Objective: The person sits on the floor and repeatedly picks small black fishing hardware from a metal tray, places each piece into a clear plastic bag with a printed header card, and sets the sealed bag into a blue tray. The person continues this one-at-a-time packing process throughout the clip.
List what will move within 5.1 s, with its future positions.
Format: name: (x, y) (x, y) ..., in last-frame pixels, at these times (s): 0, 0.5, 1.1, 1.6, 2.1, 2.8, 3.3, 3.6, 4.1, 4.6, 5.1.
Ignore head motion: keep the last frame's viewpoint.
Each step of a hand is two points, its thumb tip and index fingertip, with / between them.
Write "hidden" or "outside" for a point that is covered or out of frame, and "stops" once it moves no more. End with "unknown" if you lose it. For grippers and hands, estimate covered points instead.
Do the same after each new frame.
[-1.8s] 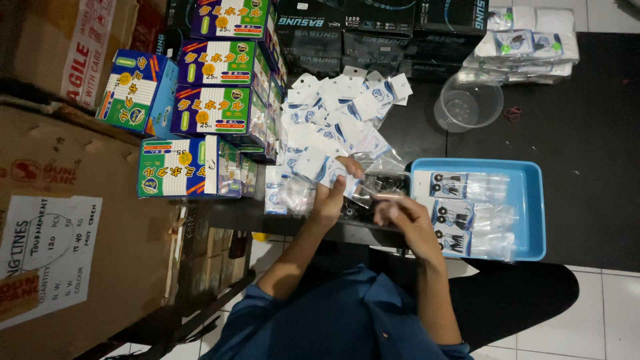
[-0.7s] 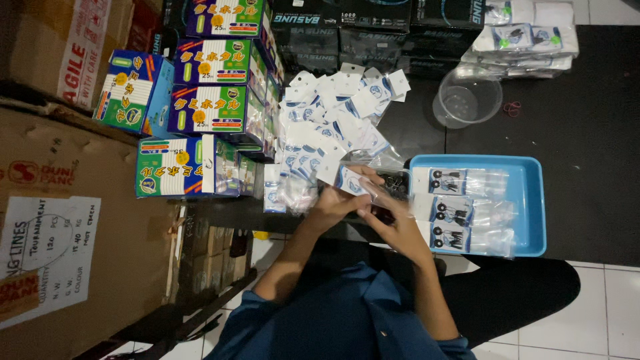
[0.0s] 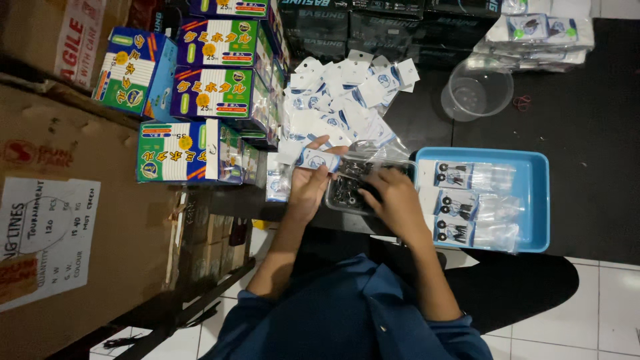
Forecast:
clear plastic bag with white and blue header card: (325, 162) (321, 162) (335, 172) (352, 185) (367, 192) (374, 194) (340, 176) (324, 171) (328, 173) stops
small black fishing hardware: hidden hidden (406, 185) (388, 196) (367, 194) (364, 197) (328, 180) (311, 176) (315, 178) stops
left hand: (326, 167)/(327, 138) (322, 168)/(319, 135) (339, 189)/(331, 156) (361, 205)/(352, 172) (380, 215)/(379, 178) (382, 218)/(382, 180) (362, 199)/(353, 162) (332, 190)/(321, 154) (341, 194)/(327, 155) (345, 190)/(332, 153) (336, 188)/(329, 153)
right hand: (360, 192)/(363, 180) (353, 179)/(359, 178) (407, 186)/(406, 187) (392, 194)/(391, 194) (382, 202)/(386, 197) (377, 199)/(398, 188) (391, 179)/(400, 178) (366, 184)/(359, 182) (351, 202)/(355, 192) (352, 199)/(359, 192) (375, 199)/(373, 189)

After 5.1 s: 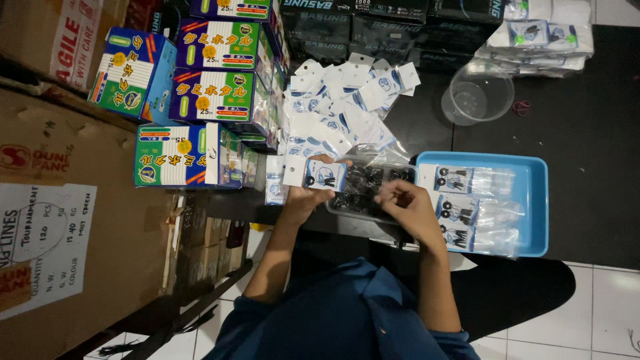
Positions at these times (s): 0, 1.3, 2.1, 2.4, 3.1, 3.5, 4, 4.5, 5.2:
clear plastic bag with white and blue header card: (333, 176) (357, 187) (374, 195) (375, 194) (379, 191) (381, 194) (384, 196) (390, 200) (449, 192)
small black fishing hardware: (320, 181) (342, 193) hidden hidden hidden hidden hidden hidden hidden
small black fishing hardware: (379, 198) (395, 197) (381, 189) (384, 188) (381, 184) (381, 188) (379, 190) (381, 190) hidden
left hand: (339, 193)/(331, 157) (372, 210)/(363, 174) (376, 200)/(379, 182) (376, 189)/(383, 176) (376, 189)/(349, 149) (387, 197)/(366, 153) (385, 190)/(368, 151) (389, 200)/(375, 163) (443, 182)/(444, 167)
right hand: (377, 203)/(374, 194) (401, 196)/(404, 193) (389, 197)/(396, 192) (391, 192)/(393, 191) (391, 195)/(397, 189) (391, 194)/(414, 181) (390, 203)/(393, 187) (389, 196)/(398, 187) (459, 193)/(462, 178)

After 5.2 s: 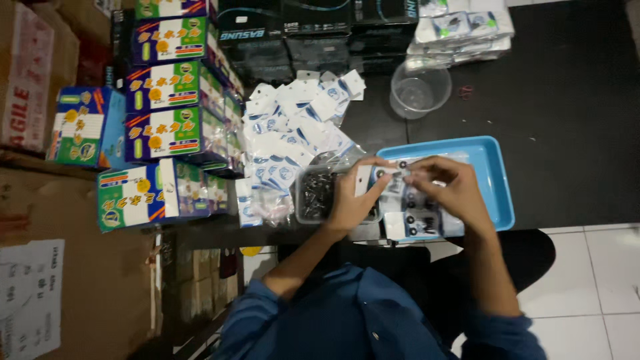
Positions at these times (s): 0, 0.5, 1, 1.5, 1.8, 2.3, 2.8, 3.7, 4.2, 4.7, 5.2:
clear plastic bag with white and blue header card: (398, 184) (427, 167) (422, 165) (416, 170) stops
clear plastic bag with white and blue header card: hidden hidden hidden (269, 184) (271, 180) (273, 189) (297, 188) (300, 184) (306, 185) (314, 185) (303, 192)
left hand: (388, 175)/(387, 161) (398, 164)/(406, 154) (402, 172)/(402, 156) (272, 186)/(269, 173) (279, 186)/(267, 167) (282, 195)/(274, 190) (292, 187)/(291, 169) (290, 182)/(303, 163) (296, 180)/(317, 165) (308, 184)/(330, 173) (313, 201)/(315, 179)
right hand: (408, 183)/(408, 168) (435, 163)/(432, 156) (428, 167)/(429, 156) (357, 217)/(353, 203) (329, 220)/(325, 208) (311, 216)/(308, 202) (326, 208)/(328, 195) (332, 209)/(332, 197) (327, 221)/(313, 198) (321, 220)/(312, 199) (314, 227)/(304, 204)

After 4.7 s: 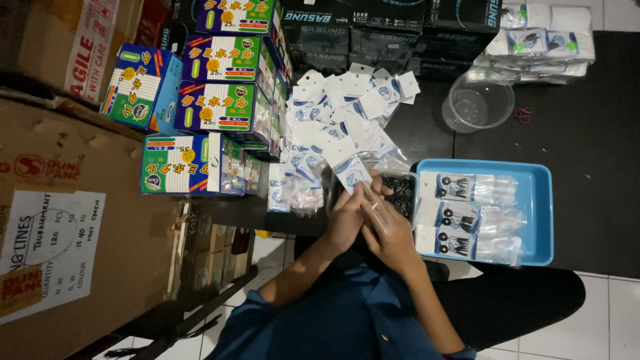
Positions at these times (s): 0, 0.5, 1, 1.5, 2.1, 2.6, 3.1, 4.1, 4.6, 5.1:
clear plastic bag with white and blue header card: (359, 185) (347, 190) (318, 177) (316, 178) (335, 194) (324, 181) (322, 181) (326, 183) (348, 204) (363, 203)
small black fishing hardware: hidden hidden hidden hidden hidden hidden hidden (384, 198) (389, 211) (378, 213)
left hand: (356, 183)/(378, 175) (356, 201)/(359, 178) (322, 186)/(323, 163) (324, 190)/(321, 163) (362, 208)/(342, 188) (333, 198)/(327, 165) (329, 196)/(324, 163) (336, 200)/(332, 166) (355, 223)/(356, 185) (372, 223)/(372, 189)
right hand: (359, 221)/(354, 198) (353, 227)/(348, 203) (362, 209)/(371, 201) (371, 207)/(375, 205) (385, 213)/(388, 203) (384, 201)/(385, 195) (377, 205)/(379, 199) (383, 206)/(384, 194) (390, 213)/(407, 199) (385, 219)/(408, 207)

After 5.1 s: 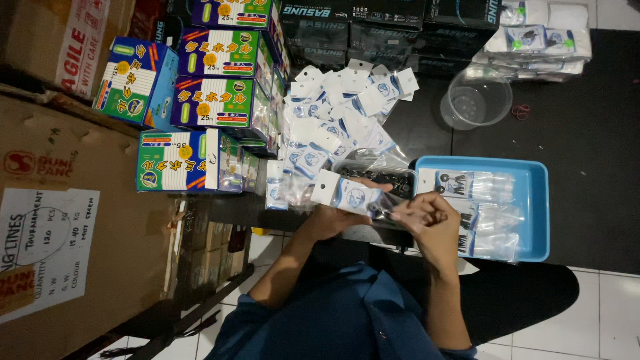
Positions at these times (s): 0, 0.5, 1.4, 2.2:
clear plastic bag with white and blue header card: (365, 200) (375, 202) (381, 201) (383, 208)
left hand: (375, 221)/(375, 186) (392, 225)/(393, 189) (390, 224)/(391, 189) (390, 227)/(394, 199)
right hand: (387, 216)/(410, 204) (392, 214)/(416, 202) (391, 209)/(424, 205) (392, 217)/(398, 187)

